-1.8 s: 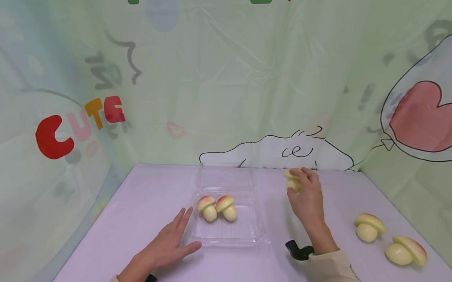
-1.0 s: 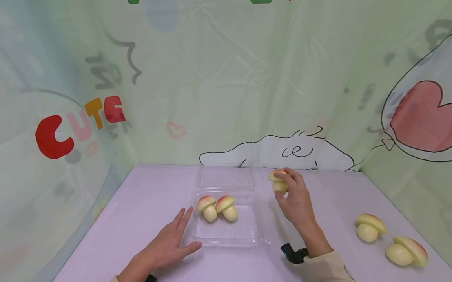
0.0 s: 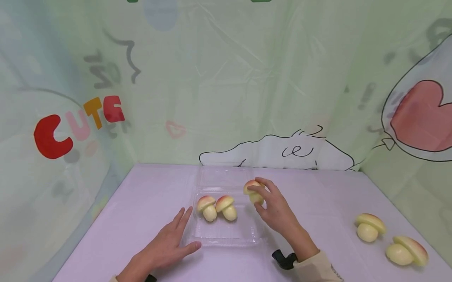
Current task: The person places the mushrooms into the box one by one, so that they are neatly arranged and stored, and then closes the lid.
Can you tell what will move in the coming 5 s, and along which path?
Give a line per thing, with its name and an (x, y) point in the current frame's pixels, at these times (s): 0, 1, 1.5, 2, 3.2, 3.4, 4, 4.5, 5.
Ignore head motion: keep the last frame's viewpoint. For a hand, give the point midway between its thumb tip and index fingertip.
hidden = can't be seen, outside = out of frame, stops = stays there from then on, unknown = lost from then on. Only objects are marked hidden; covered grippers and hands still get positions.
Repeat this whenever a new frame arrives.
cream mushroom with red-tinted cap: (255, 192) (248, 196) (245, 198) (245, 202) (244, 206) stops
right hand: (262, 196) (255, 200) (253, 203) (254, 207) (252, 213) (252, 212) (252, 205) (257, 197) (271, 188)

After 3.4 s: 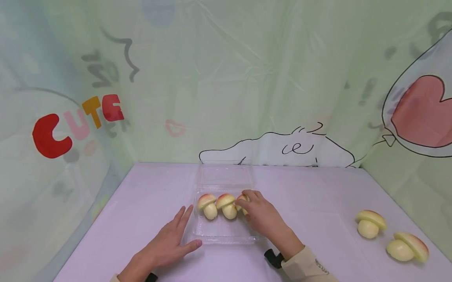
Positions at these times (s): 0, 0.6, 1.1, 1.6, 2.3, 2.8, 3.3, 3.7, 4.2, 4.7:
right hand: (252, 210) (252, 202) (257, 195) (271, 186) (280, 182) (288, 180) (302, 179) (315, 178) (334, 178) (348, 185)

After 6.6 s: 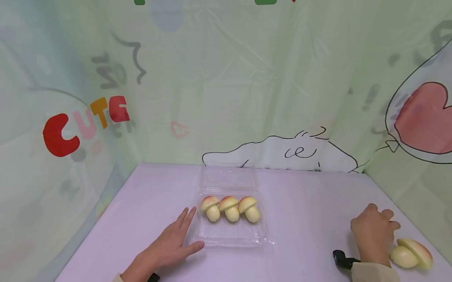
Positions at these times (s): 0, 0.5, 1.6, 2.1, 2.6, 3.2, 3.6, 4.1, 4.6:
cream mushroom with red-tinted cap: hidden hidden (357, 200) (345, 195) (336, 192) (323, 190) (314, 190) (303, 191) (288, 191)
right hand: (377, 219) (377, 216) (365, 198) (355, 191) (346, 190) (332, 187) (322, 188) (311, 189) (296, 189)

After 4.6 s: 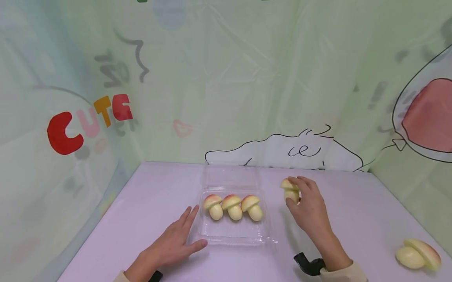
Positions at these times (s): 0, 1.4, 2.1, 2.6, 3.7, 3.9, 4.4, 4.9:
cream mushroom with red-tinted cap: (292, 190) (237, 207) (228, 218) (224, 226) stops
right hand: (300, 188) (248, 206) (236, 218) (239, 223) (242, 220) (245, 216) (258, 205) (277, 197)

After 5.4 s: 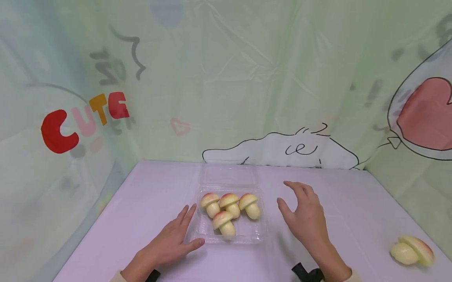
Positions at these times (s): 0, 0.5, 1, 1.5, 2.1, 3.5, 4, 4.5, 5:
cream mushroom with red-tinted cap: (411, 251) (411, 251) (411, 251) (411, 251) (411, 251) (411, 251) (404, 244) (398, 238) (392, 233)
right hand: (293, 191) (316, 188) (341, 192) (363, 194) (384, 206) unknown

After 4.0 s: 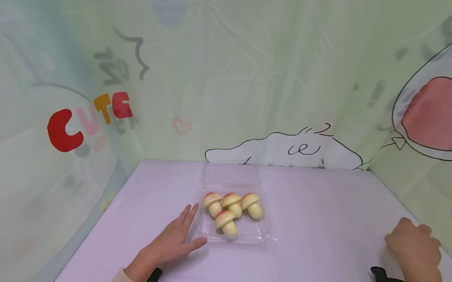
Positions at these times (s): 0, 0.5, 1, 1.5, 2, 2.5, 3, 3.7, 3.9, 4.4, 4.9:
cream mushroom with red-tinted cap: (409, 246) (402, 239) (396, 233) (393, 224) (389, 214) (376, 206) (361, 200) (328, 195) (319, 193) (300, 191) (278, 193)

